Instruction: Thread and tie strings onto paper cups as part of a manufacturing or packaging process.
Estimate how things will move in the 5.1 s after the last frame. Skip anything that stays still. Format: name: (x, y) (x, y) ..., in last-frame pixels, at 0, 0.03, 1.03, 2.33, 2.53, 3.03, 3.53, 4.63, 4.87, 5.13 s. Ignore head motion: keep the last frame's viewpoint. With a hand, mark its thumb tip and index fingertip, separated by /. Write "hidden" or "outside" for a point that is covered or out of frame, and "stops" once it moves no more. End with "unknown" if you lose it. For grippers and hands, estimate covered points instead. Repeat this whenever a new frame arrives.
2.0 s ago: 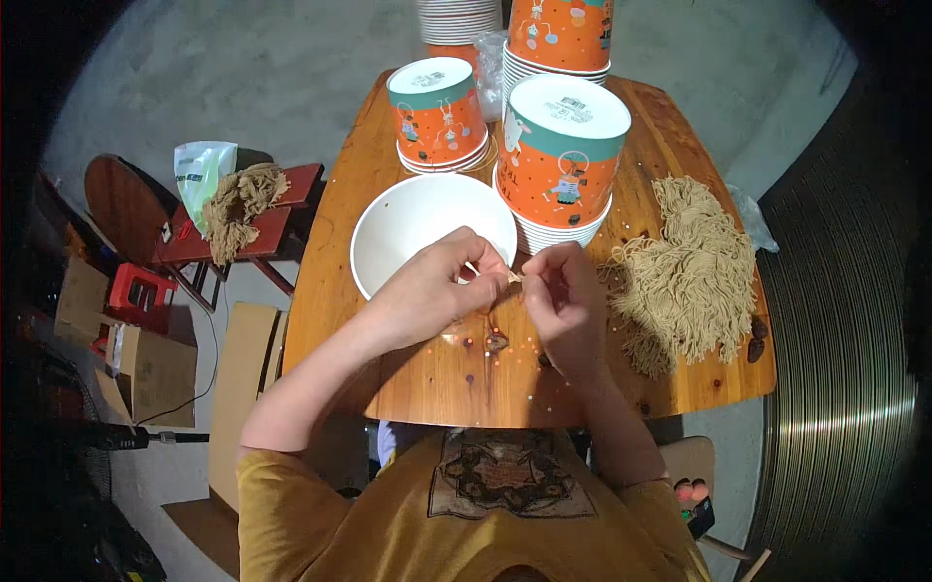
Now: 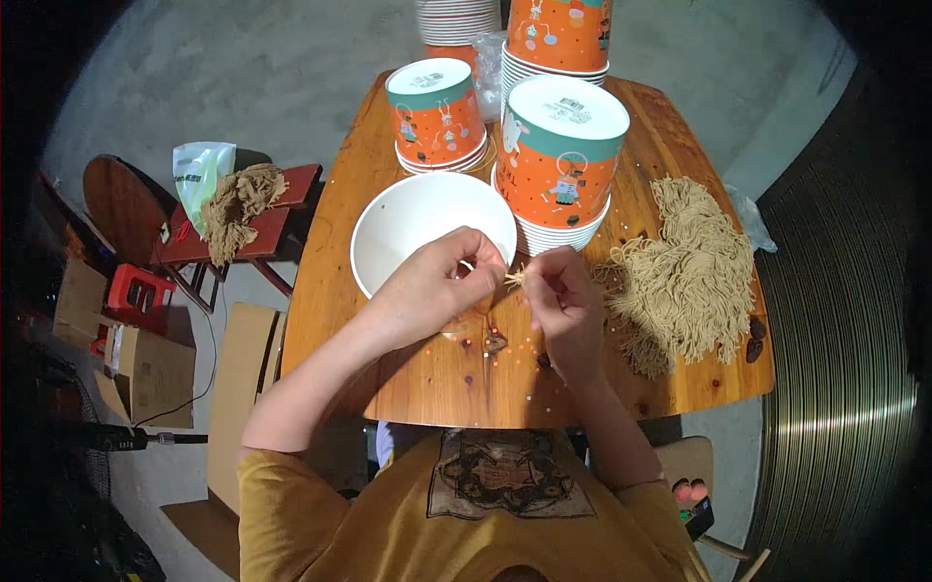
right hand: (521, 281)/(531, 281) (521, 280)/(530, 280) (531, 272)/(540, 276) (532, 279)/(543, 273) (527, 283)/(536, 278) (530, 274)/(539, 273) (532, 273)/(541, 275) (523, 277)/(531, 280) (546, 266)/(543, 274) (557, 256)/(546, 265)

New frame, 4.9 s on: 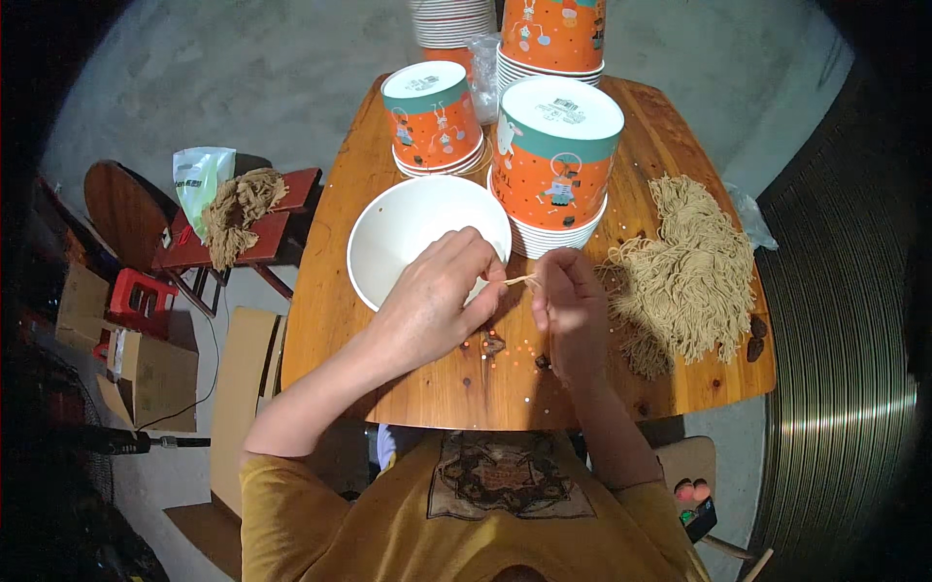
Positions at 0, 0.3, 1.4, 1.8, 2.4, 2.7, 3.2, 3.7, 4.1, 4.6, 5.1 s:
beige string: (518, 279) (520, 285) (506, 265) (520, 251) (509, 256) (510, 272) (505, 257) (490, 222) (495, 210) (507, 271) (478, 282)
left hand: (493, 287)/(485, 277) (492, 285)/(484, 276) (499, 255)/(491, 262) (490, 261)/(481, 270) (490, 256)/(484, 264) (478, 248)/(471, 259) (498, 259)/(492, 263) (501, 271)/(501, 271) (505, 269)/(502, 270) (506, 263)/(508, 265) (508, 269)/(518, 261)
right hand: (543, 267)/(540, 275) (555, 258)/(544, 267) (516, 252)/(523, 246) (557, 235)/(560, 243) (524, 257)/(531, 252) (568, 260)/(566, 254) (512, 223)/(507, 228) (490, 172)/(478, 176) (502, 150)/(496, 149) (511, 295)/(523, 286) (488, 299)/(504, 298)

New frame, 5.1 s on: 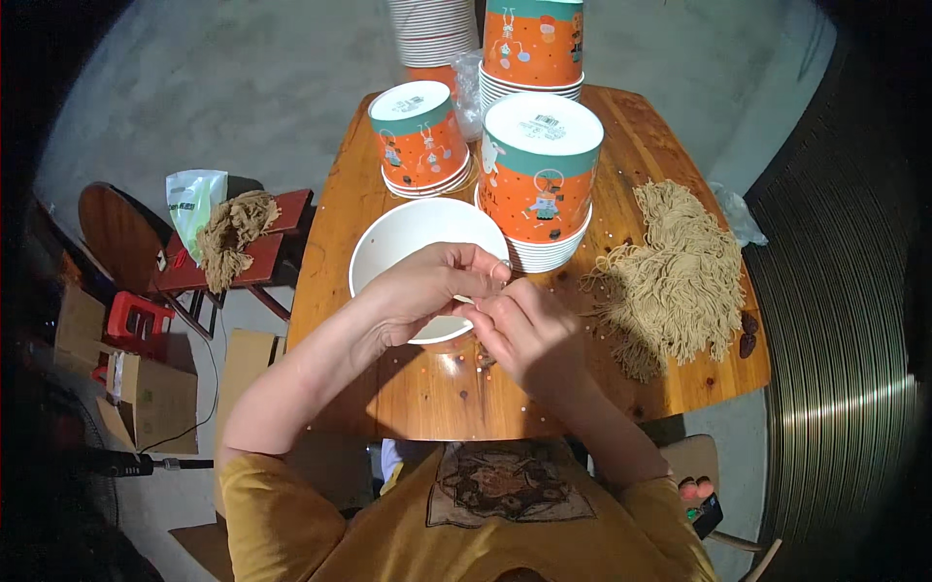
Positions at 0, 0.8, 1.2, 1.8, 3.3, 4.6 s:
beige string: (467, 298) (508, 278) (506, 281) (501, 279) (506, 282) (510, 285)
left hand: (496, 285)/(505, 276) (490, 291)/(488, 271) (484, 280)/(486, 258) (486, 283)/(483, 278) (498, 277)/(484, 249) (496, 283)/(487, 250)
right hand: (478, 314)/(493, 312) (526, 279)/(529, 273) (504, 291)/(512, 290) (502, 291)/(510, 289) (522, 285)/(521, 275) (526, 279)/(522, 289)

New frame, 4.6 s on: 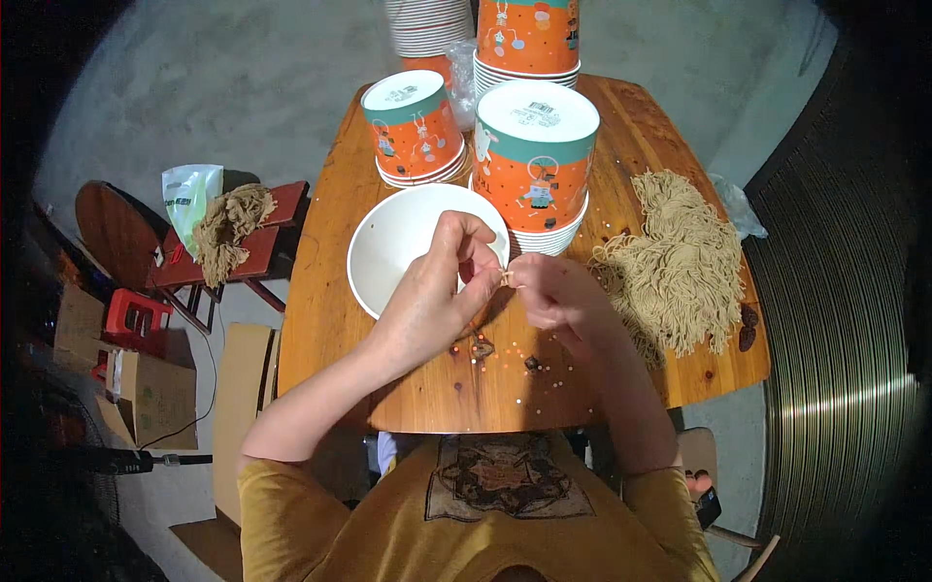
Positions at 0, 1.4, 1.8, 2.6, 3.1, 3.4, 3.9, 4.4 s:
beige string: (505, 275) (496, 279) (505, 283) (511, 286) (507, 289) (507, 291) (483, 287) (454, 280)
left hand: (491, 273)/(482, 240) (476, 278)/(475, 271) (489, 279)/(480, 270) (486, 277)/(477, 271) (479, 274)/(471, 267) (479, 276)/(465, 265) (438, 331)/(429, 318) (447, 283)/(445, 279)
right hand: (521, 269)/(518, 279) (506, 289)/(512, 284) (499, 293)/(509, 273) (512, 305)/(522, 287) (524, 299)/(524, 297) (527, 299)/(523, 292) (513, 263)/(507, 247) (462, 261)/(455, 242)

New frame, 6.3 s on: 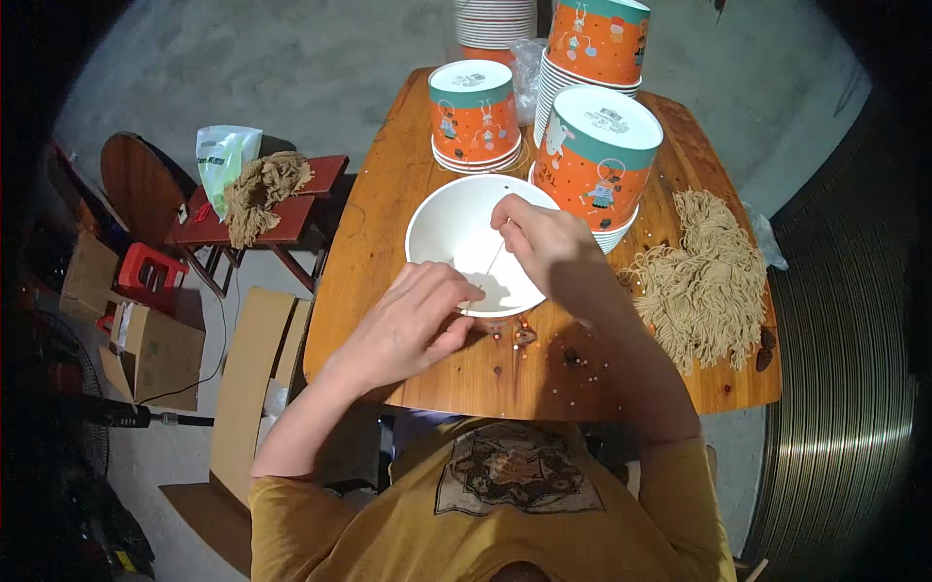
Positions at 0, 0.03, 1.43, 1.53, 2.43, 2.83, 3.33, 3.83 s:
orange paper cup with white inside: (484, 247) (483, 248) (455, 249) (458, 246) (471, 244) (477, 243) (467, 244) (460, 241)
beige string: (491, 265) (490, 265) (521, 224) (521, 227) (527, 254) (454, 236) (520, 253) (527, 255)
left hand: (462, 326)/(471, 301) (463, 325)/(469, 302) (390, 226)/(396, 225) (387, 217)/(406, 216) (518, 315)/(514, 307) (550, 294)/(566, 264) (511, 267)/(496, 247) (503, 286)/(507, 264)
right hand: (508, 229)/(508, 223) (507, 229)/(507, 224) (664, 253)/(647, 245) (645, 253)/(635, 250) (592, 279)/(591, 252) (569, 272)/(553, 273) (543, 290)/(548, 287) (535, 288)/(545, 283)

